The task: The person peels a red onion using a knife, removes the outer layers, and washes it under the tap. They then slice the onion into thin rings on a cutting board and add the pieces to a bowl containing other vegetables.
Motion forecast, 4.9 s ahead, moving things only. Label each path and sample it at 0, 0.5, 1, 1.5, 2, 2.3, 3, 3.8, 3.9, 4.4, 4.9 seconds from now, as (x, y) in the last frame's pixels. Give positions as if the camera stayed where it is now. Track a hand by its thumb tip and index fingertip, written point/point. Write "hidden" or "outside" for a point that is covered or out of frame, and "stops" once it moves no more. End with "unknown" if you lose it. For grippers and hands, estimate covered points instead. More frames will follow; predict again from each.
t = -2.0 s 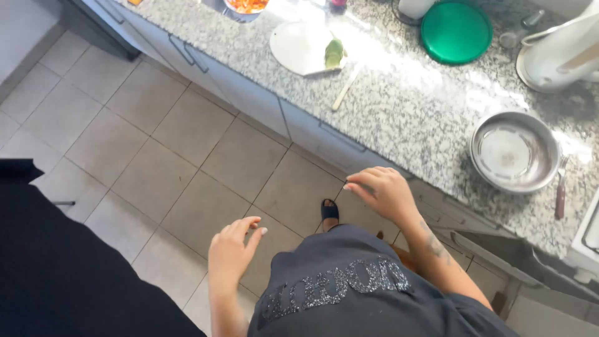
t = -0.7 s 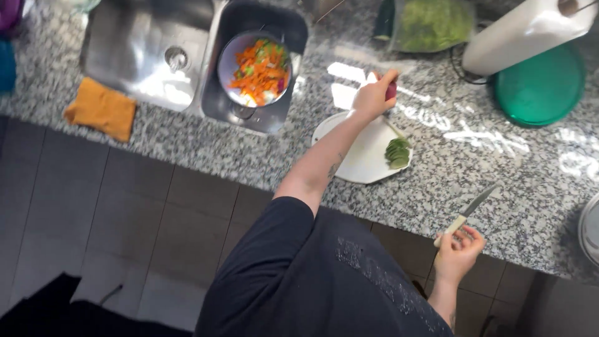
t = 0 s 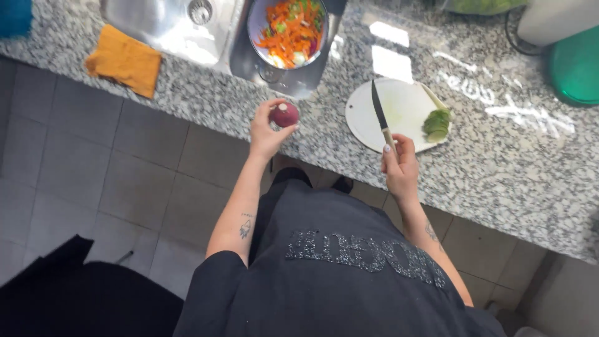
knife with cream handle: (383, 122) (229, 71) (293, 100) (316, 124) (331, 141) (333, 137) (326, 128) (320, 112) (320, 103) (324, 101) (332, 102)
red onion: (285, 115) (168, 45) (281, 73) (319, 95) (323, 99) (319, 93) (318, 85) (321, 94) (323, 95) (327, 97) (331, 97)
left hand: (296, 128)/(283, 100) (217, 84)/(207, 54) (295, 106)/(303, 77) (310, 111)/(347, 87) (317, 118)/(339, 103) (318, 116)/(340, 96) (313, 110)/(335, 86) (313, 113)/(334, 103) stops
right hand: (388, 145)/(389, 136) (266, 109)/(268, 98) (306, 144)/(315, 128) (317, 163)/(322, 145) (326, 169)/(338, 157) (330, 167)/(341, 155) (326, 163)/(336, 151) (324, 153)/(327, 132) (325, 145)/(327, 123) (322, 139)/(327, 120) (325, 136)/(331, 119)

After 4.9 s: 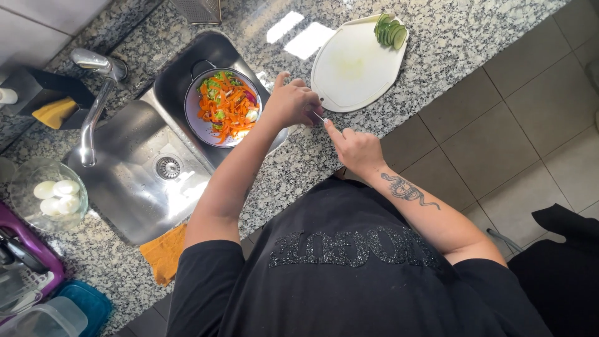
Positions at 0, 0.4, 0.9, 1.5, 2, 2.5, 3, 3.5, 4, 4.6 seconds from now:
knife with cream handle: (322, 119) (320, 114) (328, 109) (335, 116) (324, 114) (325, 111) (326, 113) (327, 109) (327, 105) (330, 114)
left hand: (310, 128)/(317, 106) (308, 126)/(314, 103) (313, 115)/(318, 101) (319, 121)/(302, 106) (318, 118)/(305, 103) (320, 116)/(308, 102) (323, 115)/(310, 101) (322, 118)/(313, 102) (324, 120)/(303, 99) (314, 122)/(327, 104)
right hand: (338, 137)/(328, 123) (334, 132)/(324, 118) (341, 128)/(331, 113) (341, 134)/(338, 116) (334, 138)/(328, 118) (334, 137)/(328, 118) (338, 137)/(332, 119) (337, 132)/(331, 113) (334, 126)/(328, 108) (338, 130)/(334, 117)

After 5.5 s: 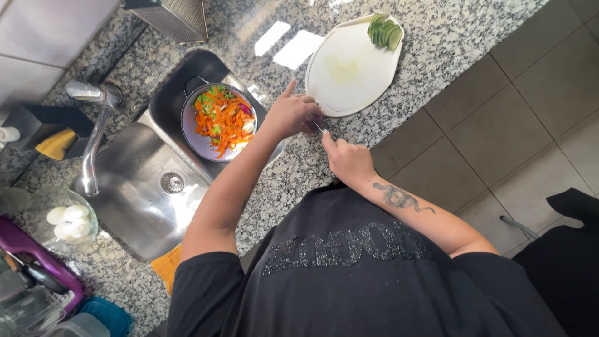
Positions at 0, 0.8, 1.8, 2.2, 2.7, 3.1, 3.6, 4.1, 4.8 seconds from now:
knife with cream handle: (320, 128) (321, 129) (322, 128) (322, 128) (319, 128) (317, 128) (313, 128) (336, 140) (274, 63)
red onion: (312, 121) (312, 121) (311, 118) (311, 118) (310, 118) (310, 122) (306, 122) (298, 113) (281, 97)
left hand: (308, 136)/(319, 116) (308, 134)/(318, 114) (309, 132)/(316, 111) (308, 133)/(317, 111) (312, 131)/(314, 112) (312, 135)/(314, 113) (311, 134)/(311, 112) (303, 130)/(306, 100) (282, 118)/(265, 95)
right hand: (331, 147)/(326, 136) (332, 147)/(328, 138) (336, 146)/(328, 134) (333, 143)/(324, 131) (328, 139)/(324, 132) (325, 138)/(320, 132) (323, 138)/(317, 131) (354, 157)/(343, 145) (283, 99)/(288, 86)

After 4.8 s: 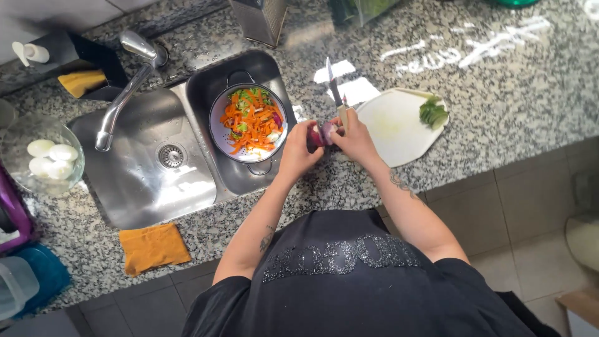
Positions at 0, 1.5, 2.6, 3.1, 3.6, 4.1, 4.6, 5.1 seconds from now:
knife with cream handle: (338, 100) (389, 45) (404, 38) (391, 39) (382, 41) (384, 37) (377, 42) (382, 37)
red onion: (330, 132) (361, 72) (361, 65) (359, 68) (357, 66) (355, 65) (353, 71) (351, 66)
red onion half with skin: (315, 137) (333, 72) (327, 49) (315, 17) stops
left hand: (320, 149)/(315, 123) (345, 63)/(345, 53) (335, 47)/(334, 25) (345, 75)/(342, 80) (339, 76)/(336, 85) (342, 76)/(332, 80) (334, 82)/(328, 85) (337, 69)/(333, 70)
right hand: (331, 135)/(341, 125) (355, 79)/(380, 64) (365, 77)/(391, 58) (353, 78)/(381, 66) (350, 77)/(375, 67) (345, 73)/(373, 62) (343, 77)/(371, 68) (343, 74)/(372, 62)

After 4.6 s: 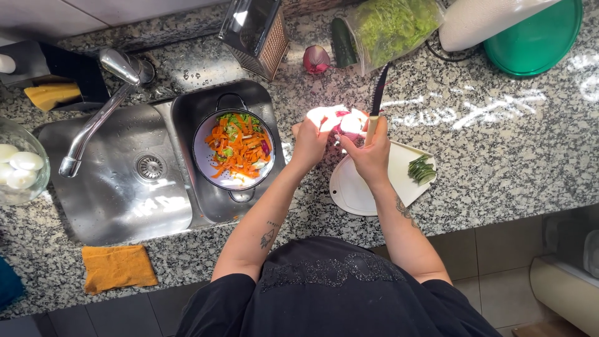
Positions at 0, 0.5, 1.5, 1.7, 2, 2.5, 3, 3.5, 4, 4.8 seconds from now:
knife with cream handle: (376, 109) (382, 107) (380, 104) (375, 106) (378, 107) (383, 112) (354, 155) (340, 162) (336, 157) (330, 146)
red onion: (348, 125) (346, 124) (337, 123) (340, 126) (340, 128) (337, 130) (317, 137) stops
large red onion peel: hidden hidden (327, 112) (331, 107) (324, 107) (349, 100) stops
left hand: (328, 128)/(321, 130) (332, 122)/(328, 121) (341, 130)/(328, 113) (336, 123)/(328, 116) (324, 118)/(324, 110) (335, 132)/(330, 121) (313, 150)/(316, 136) (323, 148)/(316, 131) stops
right hand: (337, 137)/(366, 133) (337, 136)/(368, 128) (346, 146)/(371, 129) (339, 145)/(365, 127) (340, 144)/(367, 126) (331, 156)/(369, 128) (364, 177)/(361, 159) (350, 182)/(343, 166) (344, 179)/(339, 161) (338, 164)/(331, 149)

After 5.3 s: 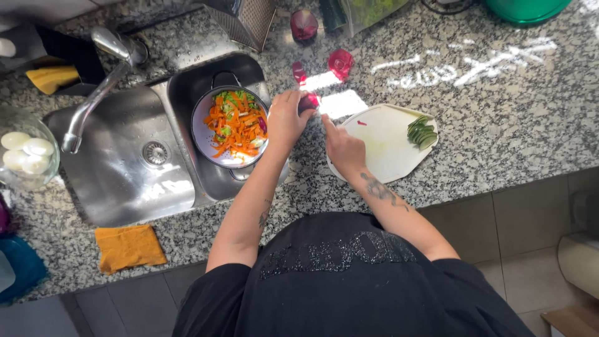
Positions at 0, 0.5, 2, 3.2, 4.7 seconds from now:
knife with cream handle: (320, 111) (339, 104) (374, 93) (357, 102) (394, 94)
red onion: (308, 102) (305, 103) (337, 117) stops
left hand: (314, 115)/(305, 95) (312, 117)/(302, 91) (322, 118)/(325, 113) (321, 119)/(323, 118) (330, 122)/(327, 107)
right hand: (329, 134)/(322, 116) (348, 123)/(349, 108) (326, 132)/(359, 120) (325, 131)/(351, 127) (338, 121)/(367, 123)

